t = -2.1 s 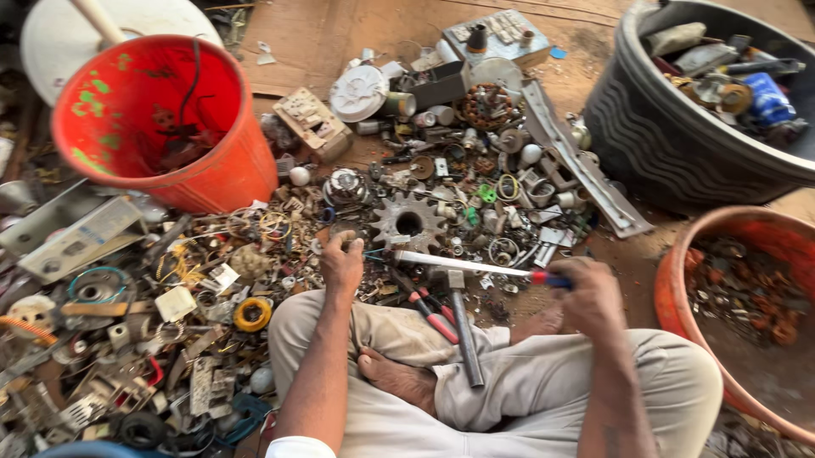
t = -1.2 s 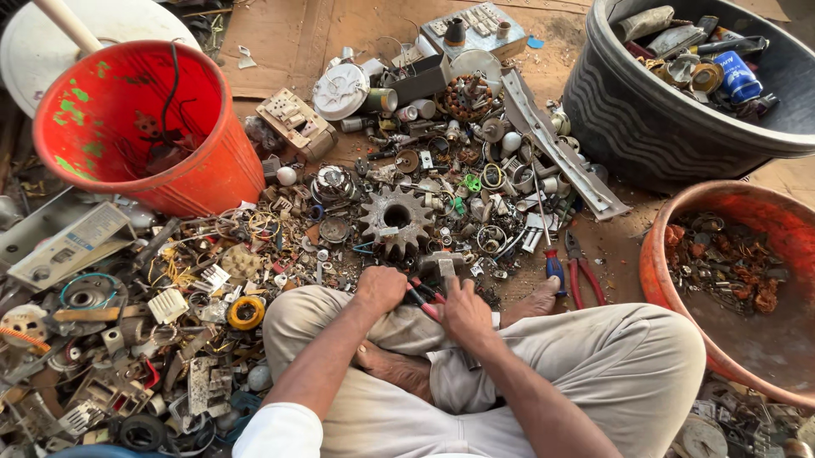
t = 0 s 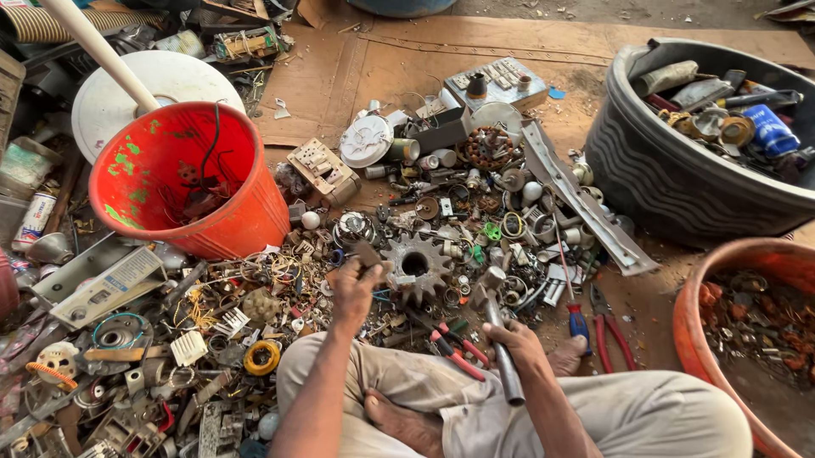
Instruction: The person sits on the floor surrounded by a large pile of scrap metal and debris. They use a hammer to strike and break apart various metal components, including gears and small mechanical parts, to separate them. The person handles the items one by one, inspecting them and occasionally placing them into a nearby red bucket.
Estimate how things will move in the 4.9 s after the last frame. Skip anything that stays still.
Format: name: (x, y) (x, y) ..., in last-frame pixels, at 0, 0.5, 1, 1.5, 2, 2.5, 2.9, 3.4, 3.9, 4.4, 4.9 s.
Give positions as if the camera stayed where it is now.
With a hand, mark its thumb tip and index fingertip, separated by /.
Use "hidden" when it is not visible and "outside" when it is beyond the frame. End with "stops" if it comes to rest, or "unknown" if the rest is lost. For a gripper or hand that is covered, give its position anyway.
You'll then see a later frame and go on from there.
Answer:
hammer with steel handle: (499, 343) (486, 341) (488, 342) (490, 344) (488, 345) (480, 323) (435, 293) (432, 287) (435, 283) (455, 283) (466, 288)
flat metal chisel blade: (367, 256) (370, 273) (359, 269) (397, 269) (397, 270) (402, 269) (399, 275) (398, 274) (402, 272) (408, 268) (413, 268)
left hand: (378, 262)/(383, 260) (376, 289)/(374, 259) (360, 270)/(362, 269) (404, 271)/(408, 268) (404, 273)/(407, 266) (406, 275)/(407, 265) (408, 275)/(410, 266) (409, 274)/(408, 264) (413, 275)/(409, 262) (403, 273)/(412, 261) (404, 276)/(413, 263)
right hand: (486, 326)/(489, 326) (476, 330)/(478, 329) (478, 327)/(480, 334) (480, 330)/(484, 334) (478, 332)/(480, 334) (472, 327)/(472, 315) (428, 310)/(439, 280) (430, 303)/(442, 283) (435, 300)/(443, 285) (451, 301)/(462, 275) (457, 305)/(469, 281)

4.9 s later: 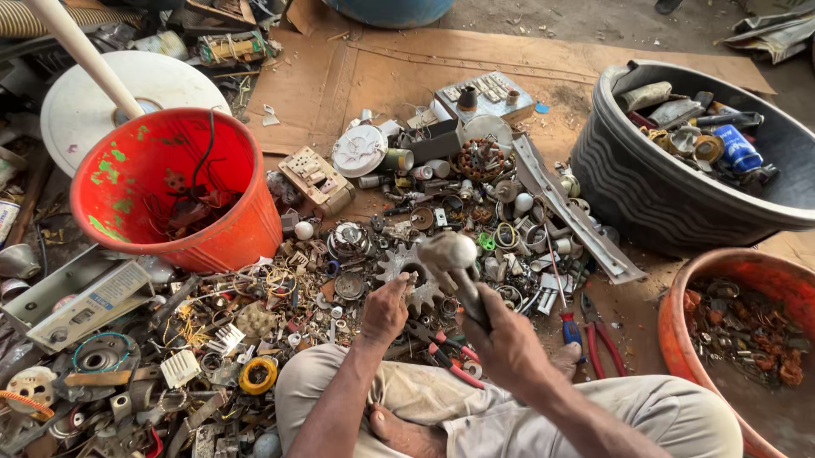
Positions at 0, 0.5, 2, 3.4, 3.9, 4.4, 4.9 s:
hammer with steel handle: (471, 299) (463, 306) (459, 314) (454, 322) (459, 325) (463, 388) (461, 390)
flat metal chisel blade: (406, 279) (402, 280) (398, 282) hidden (397, 289) (379, 297) (386, 323)
left hand: (398, 286)/(407, 273) (395, 286)/(405, 273) (393, 290)/(403, 281) (400, 291)/(404, 290) (399, 290)/(400, 286) (392, 294)/(396, 298) (353, 302)/(370, 308)
right hand: (462, 317)/(472, 292) (458, 326)/(465, 300) (454, 327)/(460, 307) (445, 327)/(453, 318) (446, 324)/(453, 324) (449, 366)/(468, 347) (436, 339)/(431, 348)

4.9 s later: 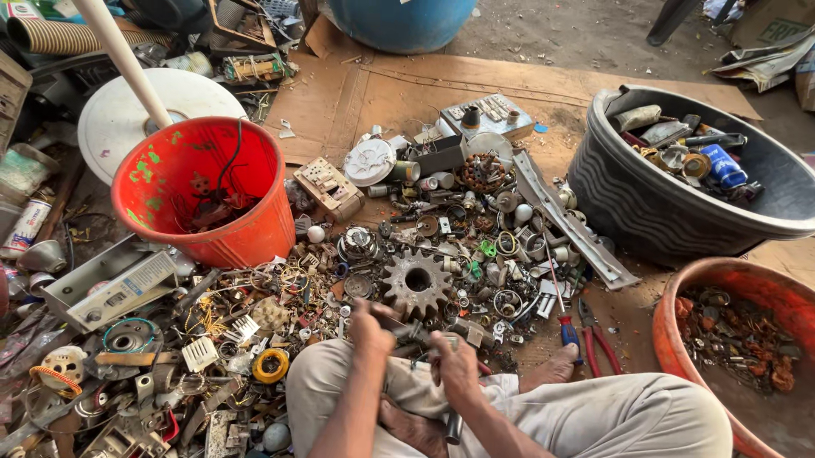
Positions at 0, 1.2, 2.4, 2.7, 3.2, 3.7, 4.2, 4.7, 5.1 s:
flat metal chisel blade: (388, 321) (418, 347) stops
small transformer with copper winding: (420, 336) (391, 296) (372, 281) (388, 297) (397, 309) (388, 311) (375, 293) (389, 301) (389, 300)
left hand: (358, 299)/(374, 305) (389, 303)/(382, 292) (380, 285)/(384, 281) (388, 292)/(393, 296) (370, 285)/(360, 282) (348, 282)/(357, 283) (368, 291)/(372, 287) (393, 306)/(398, 290) (386, 298)/(392, 290)
right hand: (436, 334)/(431, 344) (400, 292)/(402, 278) (386, 302)/(389, 275) (399, 304)/(395, 299) (417, 307)/(407, 309) (409, 305)/(403, 304) (381, 302)/(379, 299) (404, 303)/(399, 307) (410, 302)/(401, 309)

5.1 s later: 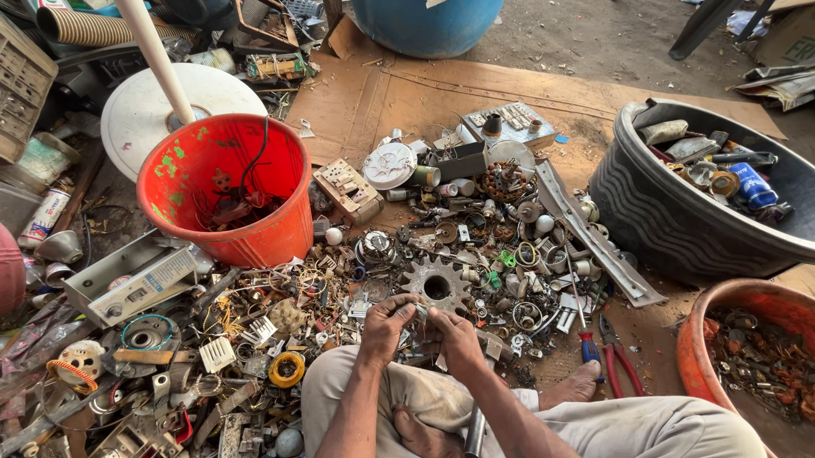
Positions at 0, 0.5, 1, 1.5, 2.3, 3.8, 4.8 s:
small transformer with copper winding: (420, 310) (410, 314) (399, 303) (415, 304) (428, 310) (438, 308) (471, 316)
left hand: (411, 307)/(417, 299) (373, 296)/(371, 289) (386, 296)/(386, 286) (402, 302)/(406, 300) (419, 325)/(414, 302) (439, 320)/(449, 317) (312, 237)/(317, 243)
right hand: (434, 312)/(424, 319) (418, 311)/(420, 306) (392, 316)/(397, 295) (417, 312)/(408, 302) (441, 301)/(429, 311) (445, 299)/(433, 301) (484, 310)/(471, 310)

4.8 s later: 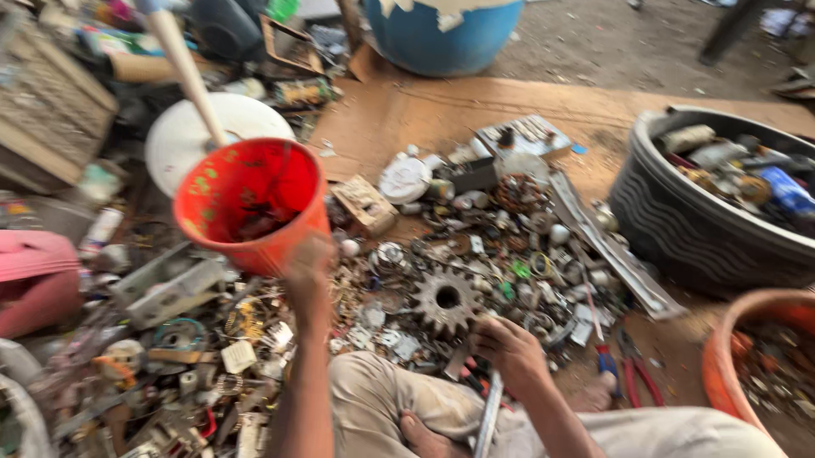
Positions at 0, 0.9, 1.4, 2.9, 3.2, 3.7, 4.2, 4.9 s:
small transformer with copper winding: (481, 326) (458, 358) (463, 348) (459, 341) (462, 345) (468, 338) stops
left hand: (324, 250)/(329, 255) (448, 331)/(452, 337) (461, 345)/(463, 338) (456, 343)/(460, 334) (455, 344)/(463, 343) (461, 342)/(470, 333) (455, 339)/(460, 321) (457, 337)/(458, 327)
right hand: (494, 319)/(481, 320) (464, 359)/(454, 358) (462, 352)/(458, 344) (464, 347)/(459, 349) (466, 347)/(465, 356) (473, 338)/(472, 343) (474, 335)/(474, 344) (473, 322)/(470, 333)

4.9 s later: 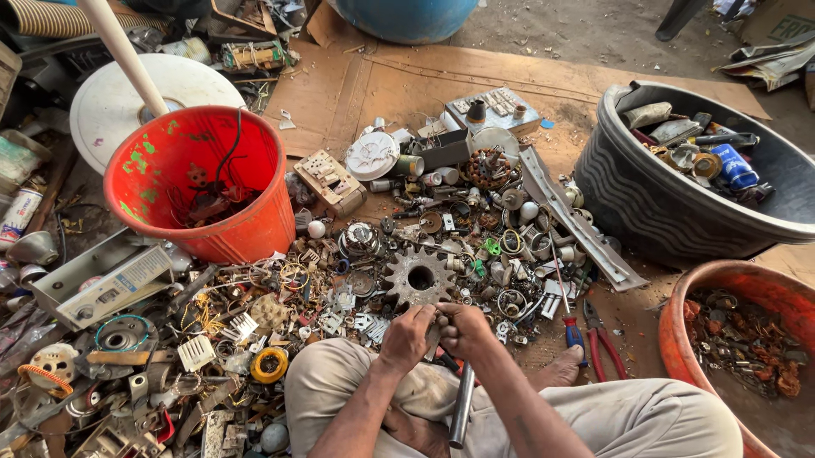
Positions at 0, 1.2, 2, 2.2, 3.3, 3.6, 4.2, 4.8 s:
small transformer with copper winding: (439, 317) (444, 304) (426, 317) (428, 321) (670, 311) (748, 335) hidden hidden
left hand: (429, 315)/(430, 305) (374, 291)/(370, 284) (430, 309)/(433, 314) (432, 310)/(437, 317) (415, 296)/(421, 301) (420, 291)/(415, 291) (389, 260)/(389, 257) (405, 255)/(399, 244)
right hand: (444, 299)/(442, 310) (448, 302)/(443, 295) (436, 324)/(435, 328) (436, 325)/(439, 331) (671, 309)/(669, 297) (741, 326)/(754, 323) (467, 282)/(471, 267) (490, 219)/(501, 212)

